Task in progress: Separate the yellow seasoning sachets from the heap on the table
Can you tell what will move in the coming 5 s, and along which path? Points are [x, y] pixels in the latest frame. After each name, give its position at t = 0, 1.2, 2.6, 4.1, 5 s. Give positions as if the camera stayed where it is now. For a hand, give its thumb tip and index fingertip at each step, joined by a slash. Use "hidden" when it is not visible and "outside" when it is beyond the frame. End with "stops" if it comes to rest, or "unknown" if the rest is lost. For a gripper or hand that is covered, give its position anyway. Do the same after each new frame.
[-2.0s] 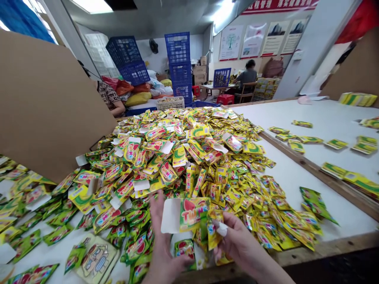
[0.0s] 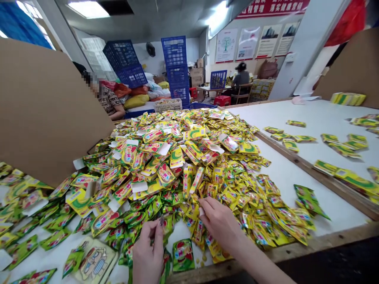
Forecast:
yellow watermelon-print carton: [197, 180] [193, 184] [201, 252] [209, 271] [215, 268]
left hand: [162, 225]/[163, 225] [190, 191]/[192, 185] [212, 272]/[217, 231] unknown
right hand: [201, 214]/[194, 205] [232, 213]/[229, 206] [222, 226]/[222, 216] [229, 281]/outside [232, 257]/[217, 252]

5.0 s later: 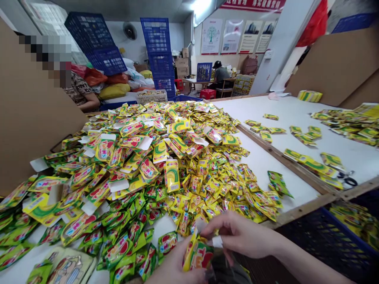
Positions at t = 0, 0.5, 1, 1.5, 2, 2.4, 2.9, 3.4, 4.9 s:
yellow watermelon-print carton: [198, 255] [200, 259] [196, 252] [204, 257] [208, 248] [218, 248] hidden hidden hidden
left hand: [212, 271]/[208, 240] [214, 271]/[213, 246] [208, 247]/[209, 228] [214, 263]/[185, 210] [205, 235]/[197, 212] [224, 260]/[205, 213] [165, 234]/[160, 229] [159, 233]/[161, 215] unknown
right hand: [214, 241]/[200, 240] [220, 244]/[204, 249] [210, 223]/[208, 205] [213, 266]/[204, 250] [211, 229]/[216, 232] [221, 234]/[216, 228] [226, 188]/[227, 181] [195, 199]/[191, 198] unknown

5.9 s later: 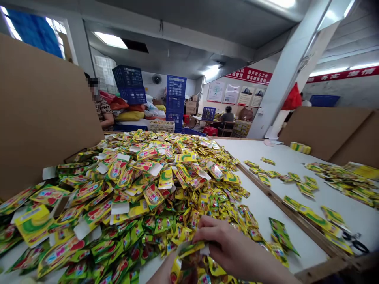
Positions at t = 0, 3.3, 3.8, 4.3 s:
right hand: [213, 248]/[192, 253] [283, 242]/[285, 241] [225, 233]/[222, 222] [212, 272]/[211, 248]

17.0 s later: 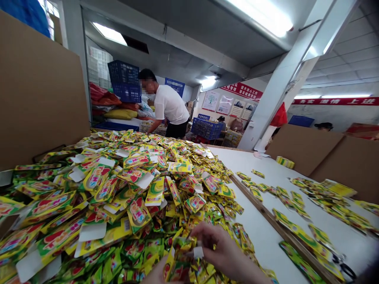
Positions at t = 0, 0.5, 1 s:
right hand: [198, 251]/[190, 244] [191, 247]/[192, 245] [190, 251]/[186, 248]

